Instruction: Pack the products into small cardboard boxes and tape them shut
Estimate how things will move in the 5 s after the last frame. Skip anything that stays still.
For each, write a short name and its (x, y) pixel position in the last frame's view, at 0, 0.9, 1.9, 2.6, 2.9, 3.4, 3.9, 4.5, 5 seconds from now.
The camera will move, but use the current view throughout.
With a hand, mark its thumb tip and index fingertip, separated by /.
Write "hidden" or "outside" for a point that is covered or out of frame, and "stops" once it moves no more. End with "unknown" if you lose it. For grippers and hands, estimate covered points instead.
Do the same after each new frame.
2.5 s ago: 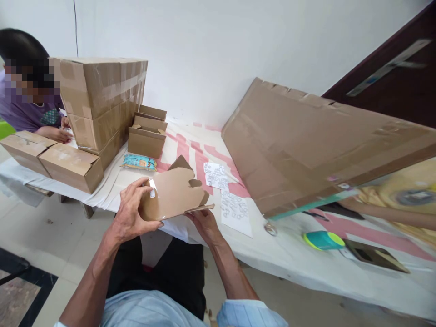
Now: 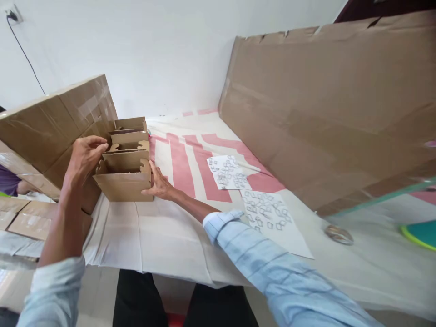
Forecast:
small open cardboard box: (125, 176) (123, 165) (127, 150) stops
small taped cardboard box: (44, 223) (44, 223) (44, 223) (44, 223) (44, 223) (44, 223) (44, 223) (89, 223) (113, 223)
green utility knife: hidden (212, 225) (210, 217) (221, 227) (221, 227) (221, 227) (220, 241) (219, 239) (217, 237)
left hand: (107, 150)/(106, 152) (132, 181)/(129, 190) (144, 161)/(139, 160) (148, 216)/(147, 210) (148, 224)/(147, 217) (147, 248)/(149, 237) (86, 255)/(76, 245) (104, 248)/(95, 233) (77, 237)/(79, 227)
right hand: (141, 195)/(148, 159) (214, 235)/(208, 220) (217, 230)/(210, 218) (248, 235)/(246, 226) (269, 241)/(267, 235) (250, 246)/(248, 241) (225, 249)/(227, 243) (224, 248)/(226, 242) (225, 245)/(226, 239)

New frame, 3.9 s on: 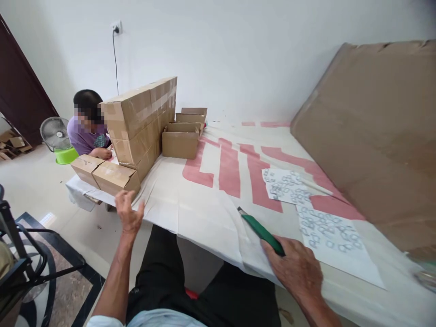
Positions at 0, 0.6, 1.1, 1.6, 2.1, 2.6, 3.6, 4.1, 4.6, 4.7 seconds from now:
small taped cardboard box: (117, 179) (141, 183) (156, 192) (209, 211) (224, 214) (214, 209) (217, 218) (217, 218) (222, 208) (216, 207)
green utility knife: (262, 232) (261, 229) (260, 227) (268, 234) (280, 247) (276, 243) stops
left hand: (141, 200)/(135, 191) (156, 198)/(152, 186) (139, 185)/(136, 182) (175, 224)/(174, 191) (190, 234)/(182, 193) (186, 231)/(177, 194) (208, 239)/(197, 195) (206, 238)/(199, 198) (199, 230)/(190, 191) (196, 227)/(187, 190)
right hand: (264, 241)/(268, 239) (264, 240)/(267, 238) (265, 239)/(268, 236) (266, 239)/(269, 236) (268, 242)/(271, 243) (275, 223)/(274, 220) (195, 204)/(196, 208) (196, 203)/(193, 207) (234, 182)/(238, 188) (254, 180)/(257, 185)

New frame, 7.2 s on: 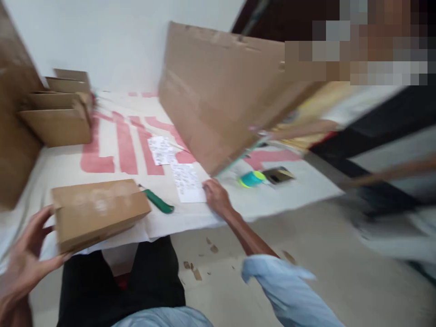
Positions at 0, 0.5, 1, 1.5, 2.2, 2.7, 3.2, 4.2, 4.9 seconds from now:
small taped cardboard box: (99, 213) (103, 223) (98, 231) (94, 231) (87, 237) (83, 251) (83, 257) (84, 258) (88, 258)
left hand: (74, 248)/(55, 209) (88, 260)/(63, 220) (94, 265)/(67, 231) (77, 271)/(57, 242) (90, 269)/(64, 243) (100, 269)/(65, 239) (107, 269)/(67, 240) (108, 270)/(69, 237) (109, 269)/(68, 236)
right hand: (206, 188)/(201, 189) (186, 191)/(182, 190) (147, 203)/(141, 205) (138, 209)/(134, 205) (81, 243)/(70, 246) (75, 240)/(81, 245) (81, 238)/(83, 240) (83, 237)/(83, 240) (83, 232)/(88, 236)

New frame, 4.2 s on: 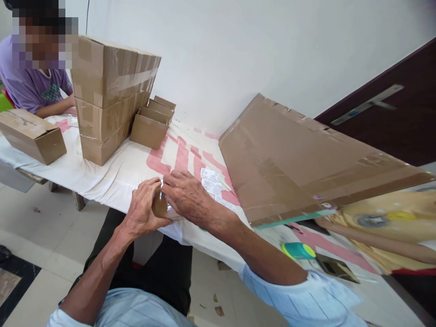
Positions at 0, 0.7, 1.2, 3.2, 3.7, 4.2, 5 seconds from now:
small taped cardboard box: (163, 203) (166, 204) (171, 200) hidden hidden (155, 187) (165, 194)
green utility knife: (202, 222) (202, 222) (202, 222) (202, 222) (202, 222) (202, 222) (203, 212)
right hand: (167, 192)/(163, 194) (167, 189)/(165, 194) (177, 185)/(174, 194) (231, 218)/(230, 217) (229, 220)/(226, 220) (238, 229)/(232, 224) (197, 205)/(191, 200)

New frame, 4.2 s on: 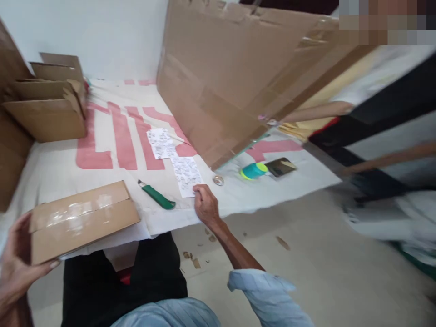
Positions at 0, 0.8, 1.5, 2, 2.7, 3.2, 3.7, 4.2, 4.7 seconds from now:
small taped cardboard box: (83, 222) (90, 238) (95, 249) (93, 251) (91, 256) (91, 247) (75, 251) stops
green utility knife: (157, 195) (156, 194) (154, 192) (69, 252) (38, 282) (65, 261) (156, 207) (139, 321) (139, 321)
left hand: (65, 256)/(31, 214) (67, 278)/(35, 243) (72, 283)/(52, 249) (73, 288)/(54, 248) (73, 289)/(53, 248) (68, 278)/(48, 243) (49, 289)/(25, 236) (41, 299)/(20, 226) (32, 290)/(20, 225)
right hand: (198, 194)/(192, 192) (139, 221)/(133, 212) (160, 199)/(157, 195) (80, 242)/(94, 238) (70, 244)/(87, 234) (95, 217)/(113, 207) (164, 196)/(160, 189) (114, 222)/(109, 201) (122, 256)/(117, 259)

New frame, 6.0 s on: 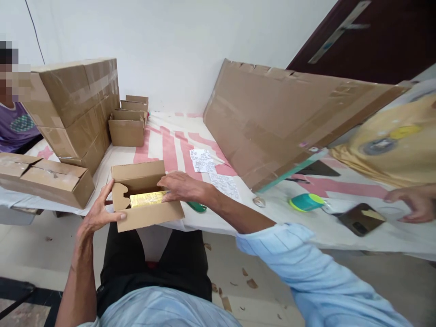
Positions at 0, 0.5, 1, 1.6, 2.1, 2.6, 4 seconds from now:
small taped cardboard box: (145, 197) (145, 198) (143, 192) (142, 195) (142, 195) (142, 195) (146, 188)
yellow snack box: hidden (147, 194) (150, 169) (147, 161) (135, 144) (137, 146) (171, 151)
left hand: (126, 213)/(113, 178) (126, 211)/(115, 178) (123, 198)/(111, 171) (128, 168)/(122, 149) (127, 155)/(124, 153) (130, 157)/(127, 154) (135, 222)/(144, 197)

